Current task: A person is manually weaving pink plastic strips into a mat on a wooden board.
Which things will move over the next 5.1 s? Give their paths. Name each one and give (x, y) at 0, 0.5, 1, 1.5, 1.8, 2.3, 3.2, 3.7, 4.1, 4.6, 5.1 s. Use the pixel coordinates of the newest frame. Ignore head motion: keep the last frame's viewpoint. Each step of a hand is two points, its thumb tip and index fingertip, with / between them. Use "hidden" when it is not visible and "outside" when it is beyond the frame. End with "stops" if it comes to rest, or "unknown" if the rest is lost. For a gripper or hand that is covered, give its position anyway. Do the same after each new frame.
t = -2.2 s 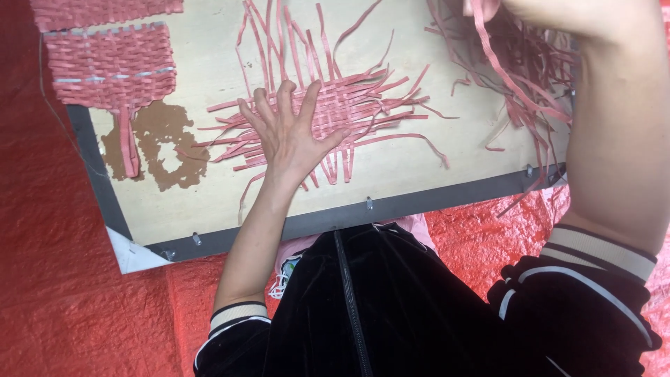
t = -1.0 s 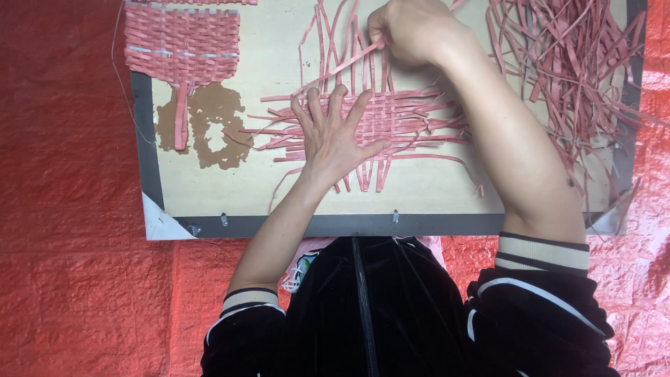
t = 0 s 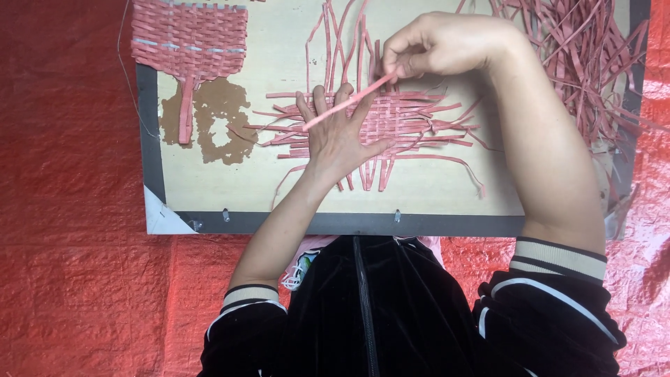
long pink plastic strip: (394, 74) (390, 60) (370, 91) (372, 106) (382, 72) (365, 47) (364, 61) (360, 103) (365, 85) (359, 68) (350, 66)
left hand: (395, 140)/(373, 85) (395, 140)/(369, 89) (396, 139)/(369, 86) (392, 139)/(373, 102) (392, 135)/(386, 92) (392, 133)/(386, 90) (393, 135)/(387, 90) (387, 133)/(377, 95) (391, 134)/(379, 96) (395, 135)/(384, 87) (391, 134)/(379, 94)
right hand: (403, 75)/(393, 80) (399, 68)/(390, 77) (391, 81)/(377, 95) (384, 98)/(380, 110) (398, 72)/(391, 78) (389, 49)/(370, 56) (373, 62)/(361, 64) (372, 99)/(360, 102) (377, 84)/(367, 85) (370, 70)/(363, 71) (356, 66)/(348, 63)

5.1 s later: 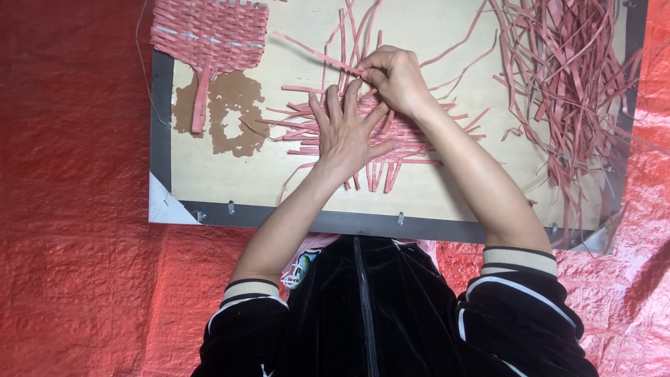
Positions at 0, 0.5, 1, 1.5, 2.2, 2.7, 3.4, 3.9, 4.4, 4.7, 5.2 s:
long pink plastic strip: (361, 73) (364, 67) (367, 69) (369, 63) (373, 57) (378, 61) (376, 71) (369, 71) (361, 84) stops
left hand: (396, 141)/(386, 103) (396, 142)/(361, 93) (392, 140)/(363, 93) (388, 147)/(368, 99) (389, 145)/(367, 112) (386, 144)/(363, 93) (382, 146)/(374, 93) (375, 142)/(375, 116) (380, 127)/(346, 81) (337, 117)/(342, 88) (339, 97)/(345, 74)
right hand: (367, 74)/(360, 71) (369, 73)/(363, 70) (371, 74)/(365, 71) (374, 72)/(369, 68) (380, 64)/(375, 64) (379, 65)/(377, 64) (377, 69)/(369, 67) (370, 73)/(363, 69) (368, 85)/(362, 83) stops

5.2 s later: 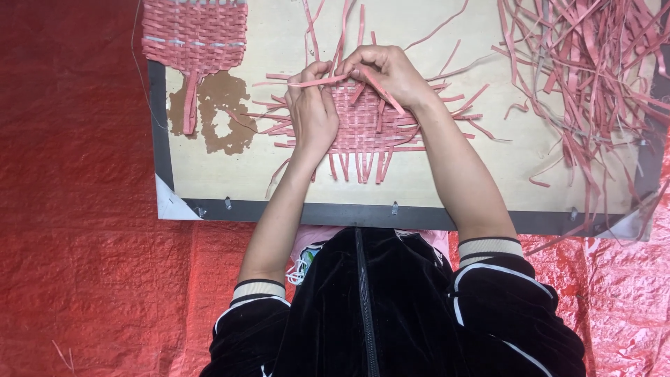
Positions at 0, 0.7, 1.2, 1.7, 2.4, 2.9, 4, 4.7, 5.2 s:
long pink plastic strip: (347, 75) (341, 75) (342, 71) (345, 60) (351, 54) (344, 76) (343, 76) (350, 74) (342, 63)
left hand: (325, 89)/(327, 65) (330, 79)/(323, 60) (329, 73)/(320, 59) (319, 76)/(310, 49) (313, 96)/(323, 79) (308, 103)/(319, 74) (302, 73)/(300, 60) (301, 82)/(306, 64) (294, 94)/(302, 99)
right hand: (349, 74)/(343, 75) (348, 72)/(344, 74) (348, 68)/(343, 69) (351, 61)/(346, 63) (354, 56)/(353, 62) (352, 77)/(342, 76) (354, 75)/(335, 72) (354, 72)/(339, 74) (352, 67)/(340, 67)

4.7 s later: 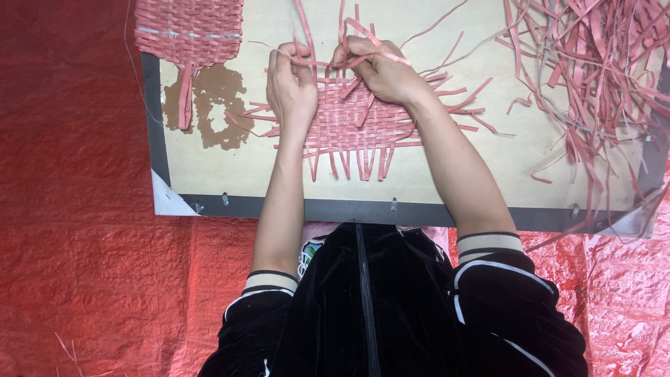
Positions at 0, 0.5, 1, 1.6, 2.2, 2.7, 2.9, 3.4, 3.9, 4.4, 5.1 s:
long pink plastic strip: (350, 64) (342, 52) (342, 51) (342, 60) (346, 65) (349, 66) (348, 66) (378, 57) (384, 59) (393, 59) (392, 62)
left hand: (300, 71)/(305, 52) (292, 85)/(300, 90) (302, 78)/(307, 88) (298, 74)/(299, 36) (304, 62)/(302, 54) (322, 60)/(310, 63) (321, 60)/(310, 63) (322, 59)/(312, 65) (323, 59)/(315, 59) (323, 55)/(316, 56) (325, 56)/(316, 54)
right hand: (354, 62)/(338, 64) (352, 57)/(340, 56) (357, 59)/(333, 36) (359, 61)/(334, 61) (356, 61)/(343, 59) (349, 63)/(337, 48) (344, 52)/(337, 48) (397, 26)/(366, 9) (391, 65)/(396, 66) (417, 71)/(406, 64) (414, 73)/(397, 66)

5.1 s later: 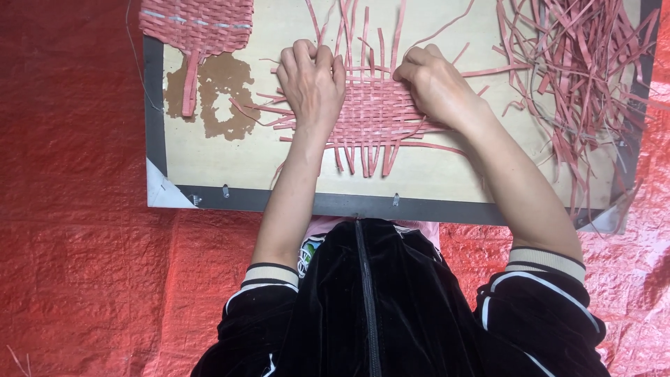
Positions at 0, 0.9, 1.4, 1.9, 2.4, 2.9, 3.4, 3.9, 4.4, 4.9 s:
left hand: (335, 58)/(327, 55) (342, 56)/(330, 59) (317, 95)/(324, 56) (343, 94)/(342, 64) (342, 92)/(339, 67) (343, 89)/(338, 70) (336, 87)/(341, 63) (310, 161)/(306, 89) (306, 148)/(308, 106) (317, 148)/(321, 109)
right hand: (415, 81)/(401, 74) (400, 103)/(376, 67) (400, 97)/(380, 67) (397, 101)/(378, 72) (411, 146)/(401, 83) (408, 139)/(397, 81) (405, 138)/(401, 81) (409, 138)/(405, 84) (410, 142)/(405, 86) (407, 144)/(403, 86)

